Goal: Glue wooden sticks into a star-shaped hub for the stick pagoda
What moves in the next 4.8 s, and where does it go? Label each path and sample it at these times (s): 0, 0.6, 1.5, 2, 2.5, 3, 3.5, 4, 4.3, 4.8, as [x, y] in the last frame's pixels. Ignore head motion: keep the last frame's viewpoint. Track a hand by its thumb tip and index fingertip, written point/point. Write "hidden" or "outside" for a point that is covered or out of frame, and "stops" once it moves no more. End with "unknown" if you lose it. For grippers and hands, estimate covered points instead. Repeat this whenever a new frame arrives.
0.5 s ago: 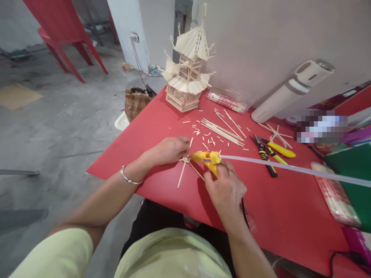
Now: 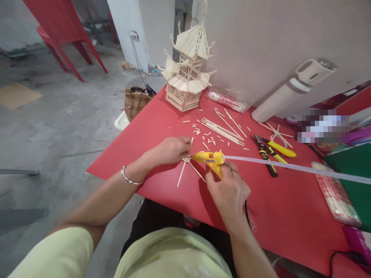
left hand: [185, 153]/[184, 157] [186, 154]/[186, 158] [186, 154]/[187, 159] [186, 154]/[186, 159] [185, 155]/[185, 160] [182, 152]/[184, 155] stops

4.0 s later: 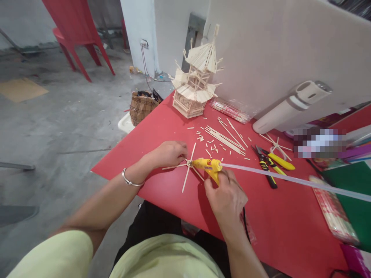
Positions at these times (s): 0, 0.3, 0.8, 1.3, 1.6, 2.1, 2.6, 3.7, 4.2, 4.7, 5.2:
yellow hot glue gun: [210, 167] [211, 167] [211, 167] [212, 167] [212, 167] [213, 168] [210, 166] [217, 168] [220, 168] [215, 166] [211, 165]
left hand: [183, 157]/[185, 161] [184, 156]/[186, 162] [184, 156]/[185, 162] [184, 156]/[185, 162] [184, 156]/[185, 162] [184, 156]/[185, 162] [183, 157]/[184, 162] [188, 150]/[188, 154] [195, 144]/[195, 147] [186, 150]/[185, 154] [185, 152]/[186, 156]
right hand: [213, 176]/[217, 172] [214, 177]/[217, 173] [215, 176]/[216, 172] [215, 176]/[217, 173] [215, 176]/[216, 172] [215, 177]/[217, 172] [214, 176]/[215, 172] [221, 179]/[222, 174] [224, 179]/[226, 176] [219, 177]/[221, 173] [215, 175]/[217, 171]

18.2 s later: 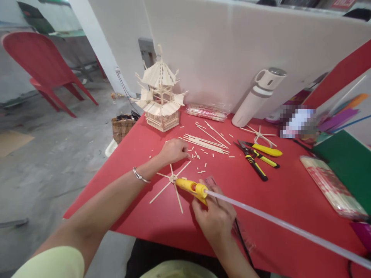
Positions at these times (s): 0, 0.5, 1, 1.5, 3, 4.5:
yellow hot glue gun: [194, 190] [194, 190] [195, 185] [195, 176] [204, 171] [249, 192]
short wooden stick piece: hidden hidden [172, 167] [167, 166] [168, 167] [226, 167]
left hand: [189, 155]/[184, 156] [198, 167]/[199, 170] [172, 167]/[173, 168] [168, 167]/[167, 165] [169, 167]/[167, 169] [231, 169]/[220, 170]
right hand: [202, 195]/[201, 183] [203, 195]/[199, 184] [203, 192]/[203, 182] [198, 184]/[200, 178] [205, 182]/[209, 177] [262, 144]/[265, 140]

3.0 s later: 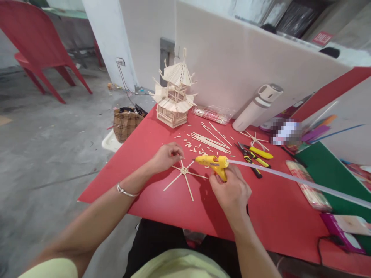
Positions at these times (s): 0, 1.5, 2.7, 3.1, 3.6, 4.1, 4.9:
yellow hot glue gun: [216, 163] [250, 185] stops
yellow utility knife: [260, 152] [257, 148] [241, 186] [238, 188] [250, 179] [244, 179] [234, 177]
short wooden stick piece: [182, 158] [237, 159] [231, 189] [231, 193] [231, 193] [227, 183] [213, 174]
left hand: [183, 157]/[181, 160] [243, 160]/[231, 162] [244, 199]/[228, 189] [242, 201]/[229, 193] [240, 199]/[227, 195] [237, 191]/[225, 187] [212, 171]/[212, 174]
right hand: [217, 173]/[219, 168] [258, 147]/[260, 144] [243, 190]/[248, 194] [239, 191]/[243, 195] [248, 182]/[252, 190] [227, 183]/[227, 185] [221, 178]/[219, 178]

